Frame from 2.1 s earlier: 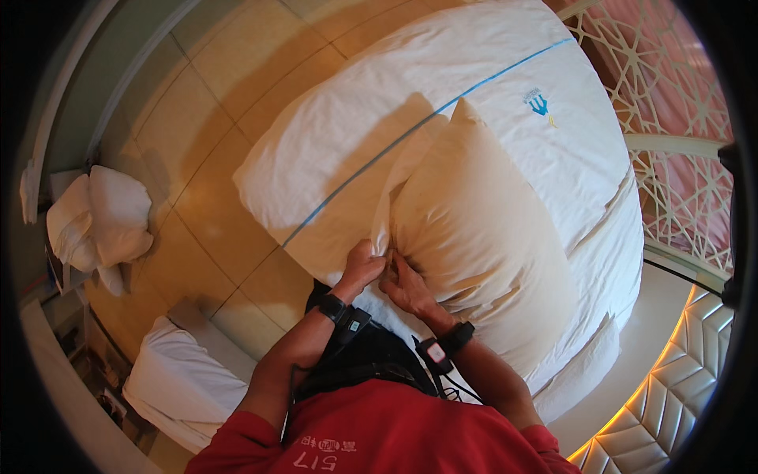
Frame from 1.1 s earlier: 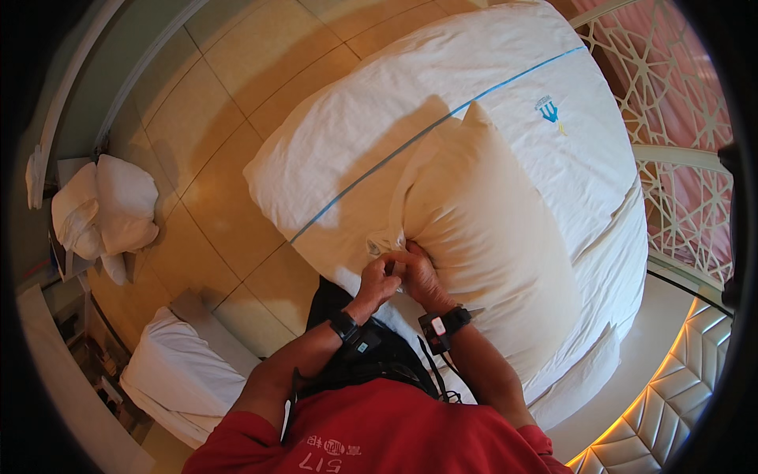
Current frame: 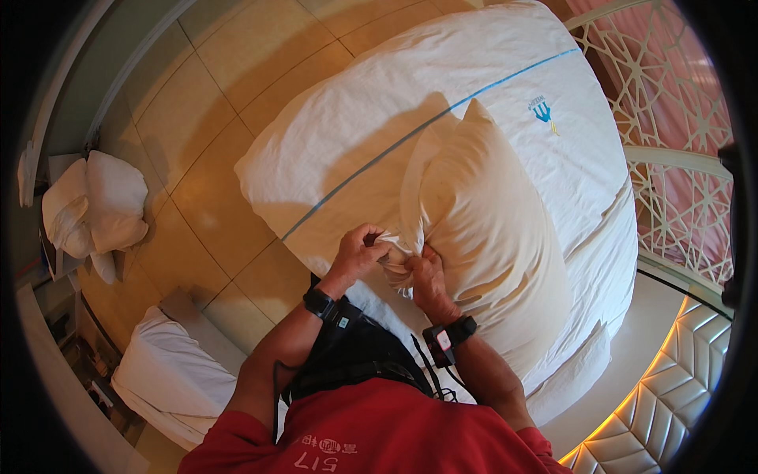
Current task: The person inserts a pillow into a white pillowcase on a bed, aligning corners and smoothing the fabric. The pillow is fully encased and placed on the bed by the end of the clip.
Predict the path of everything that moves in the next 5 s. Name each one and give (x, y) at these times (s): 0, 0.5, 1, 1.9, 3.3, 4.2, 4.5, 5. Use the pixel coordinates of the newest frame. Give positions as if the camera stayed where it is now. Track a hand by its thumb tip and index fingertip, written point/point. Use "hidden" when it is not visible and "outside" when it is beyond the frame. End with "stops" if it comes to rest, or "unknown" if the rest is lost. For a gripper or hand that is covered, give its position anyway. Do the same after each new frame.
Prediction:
cream pillow: (491, 237) (489, 235) (456, 231) (471, 229) (488, 233) (491, 229) (494, 224) (496, 231)
white pillowcase: (404, 235) (398, 235) (377, 227) (391, 207) (402, 219) (417, 192) (417, 182) (397, 216)
left hand: (387, 244)/(385, 238) (378, 258)/(378, 251) (369, 251)/(363, 237) (385, 241)/(385, 230) (404, 195)/(394, 202) (418, 193)/(410, 197) (413, 190)/(411, 189) (434, 221)/(431, 205)
right hand: (412, 260)/(400, 248) (402, 266)/(404, 253) (491, 155)/(509, 135) (452, 253)/(447, 207) (420, 251)/(412, 228) (427, 251)/(420, 229) (435, 222)/(423, 196) (430, 229)/(428, 209)

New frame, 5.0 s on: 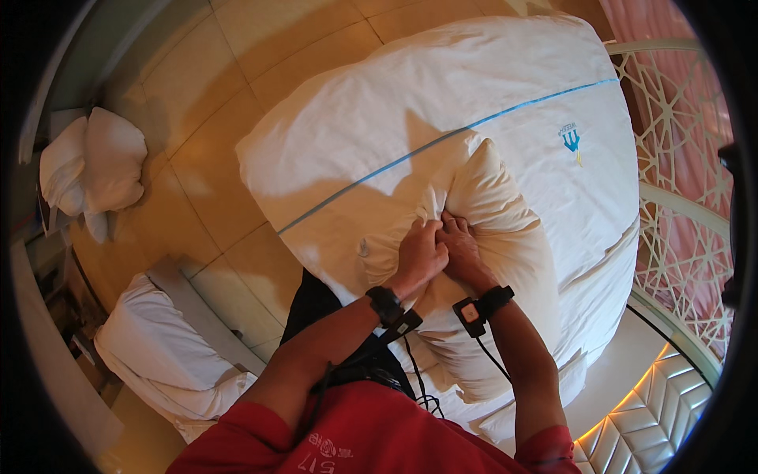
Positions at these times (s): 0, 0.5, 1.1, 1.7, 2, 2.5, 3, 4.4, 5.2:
cream pillow: (500, 261) (501, 260) (501, 262) (508, 265) (507, 266) (507, 266) (504, 266) (499, 266) (507, 276)
white pillowcase: (400, 231) (397, 246) (412, 245) (418, 254) (417, 256) (421, 255) (418, 255) (411, 249) (416, 257)
left hand: (439, 243)/(439, 226) (434, 288)/(440, 272) (387, 256)/(385, 241) (387, 251)/(386, 248) (392, 247)/(389, 248) (413, 244)/(405, 240) (400, 262)/(394, 247) (394, 266)/(387, 260) (395, 255)/(385, 249)
right hand: (433, 247)/(434, 225) (426, 235)/(437, 217) (447, 232)/(447, 211) (461, 239)/(464, 211) (455, 242)/(446, 223) (446, 244)/(440, 235) (444, 242)/(437, 229) (438, 243)/(432, 226) (454, 271)/(460, 254)

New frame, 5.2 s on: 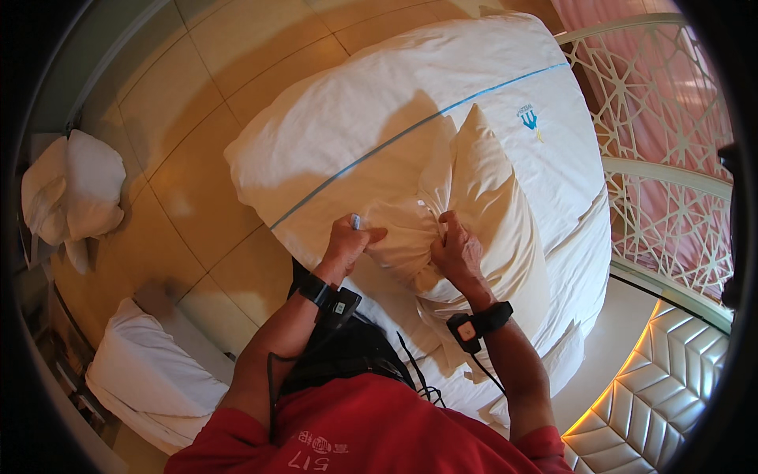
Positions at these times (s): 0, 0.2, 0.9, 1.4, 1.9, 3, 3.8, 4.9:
cream pillow: (491, 235) (486, 235) (498, 236) (498, 232) (471, 227) (463, 251) (487, 338) (489, 330)
white pillowcase: (405, 231) (400, 225) (406, 221) (403, 220) (385, 221) (363, 234) (400, 283) (413, 278)
left hand: (385, 232)/(375, 228) (387, 235)/(380, 228) (426, 260)/(424, 247) (439, 238)/(434, 233) (429, 228)/(423, 220) (400, 246)/(394, 238) (364, 269)/(365, 266) (402, 284)/(404, 276)
right hand: (442, 239)/(445, 222) (422, 241)/(430, 224) (455, 253)/(458, 242) (442, 243)/(446, 240) (496, 166)/(501, 157) (468, 191)/(470, 183) (405, 335)/(412, 333) (416, 317)/(416, 306)

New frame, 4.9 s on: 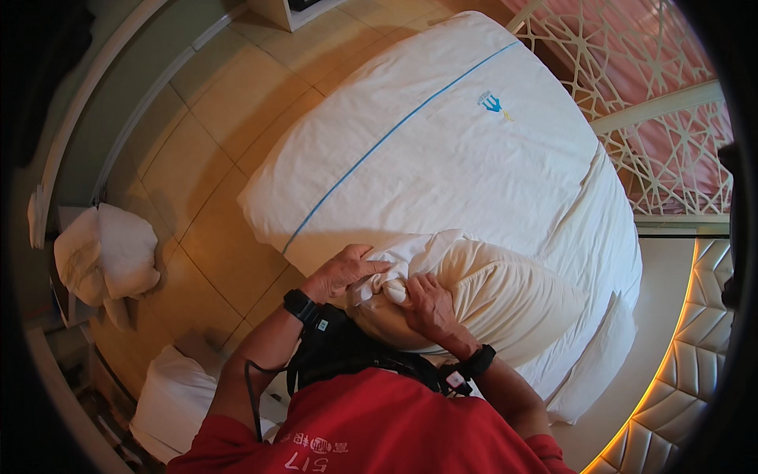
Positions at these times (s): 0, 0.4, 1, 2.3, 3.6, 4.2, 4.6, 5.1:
left hand: (385, 265)/(390, 261) (377, 251)/(385, 250) (389, 255)/(395, 249) (401, 278)/(407, 254) (387, 263)/(396, 246) (391, 268)/(399, 246) (391, 259)/(395, 244) (387, 266)/(396, 240)
right hand: (410, 299)/(406, 287) (411, 299)/(407, 280) (403, 305)/(396, 283) (405, 297)/(398, 285) (399, 297)/(403, 287) (400, 299)/(403, 293) (400, 289)/(405, 283) (402, 279)/(404, 276)

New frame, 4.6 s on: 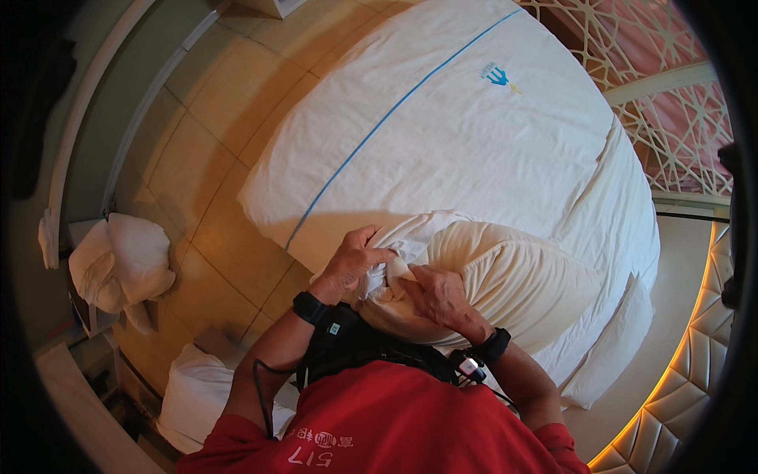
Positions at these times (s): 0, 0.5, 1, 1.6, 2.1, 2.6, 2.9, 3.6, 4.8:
cream pillow: (495, 282) (494, 282) (494, 294) (496, 304) (488, 290) (480, 305) (483, 304) (492, 280) (509, 293)
white pillowcase: (400, 241) (402, 242) (381, 250) (368, 272) (359, 266) (361, 276) (371, 273) (377, 252) (394, 234)
left hand: (394, 254)/(399, 237) (390, 262)/(399, 234) (391, 274)/(406, 241) (409, 309)/(424, 277) (412, 307)/(426, 282) (408, 298)/(397, 281) (421, 297)/(417, 291) (409, 272)/(409, 261) (447, 275)/(435, 248)
right hand: (404, 285)/(410, 278) (407, 275)/(409, 270) (416, 314)/(415, 286) (431, 286)/(427, 270) (408, 254)/(412, 250) (426, 238)/(435, 235) (426, 217)/(435, 217) (416, 282)/(413, 264) (454, 270)/(462, 258)

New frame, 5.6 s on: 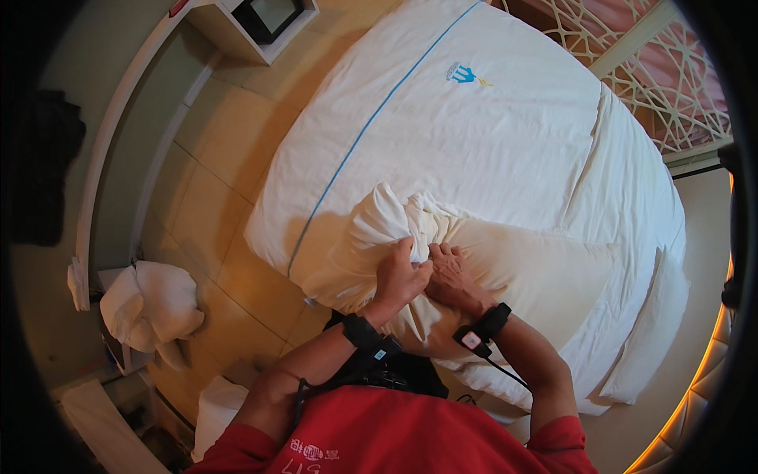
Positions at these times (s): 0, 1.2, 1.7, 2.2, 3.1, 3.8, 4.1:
cream pillow: (509, 284) (499, 271) (491, 264) (499, 254) (490, 244) (463, 236) (460, 231)
white pillowcase: (373, 237) (370, 234) (372, 235) (386, 226) (392, 227) (385, 226) (386, 224)
left hand: (424, 262)/(412, 242) (399, 293)/(397, 284) (401, 304)/(401, 302) (444, 289)/(440, 288) (399, 192)/(381, 170) (389, 178)/(385, 170) (376, 175)/(373, 175)
right hand: (420, 275)/(427, 266) (424, 283)/(424, 252) (432, 275)/(434, 248) (440, 288)/(445, 257) (432, 293)/(432, 267) (423, 176)/(421, 166) (407, 179)/(407, 167)

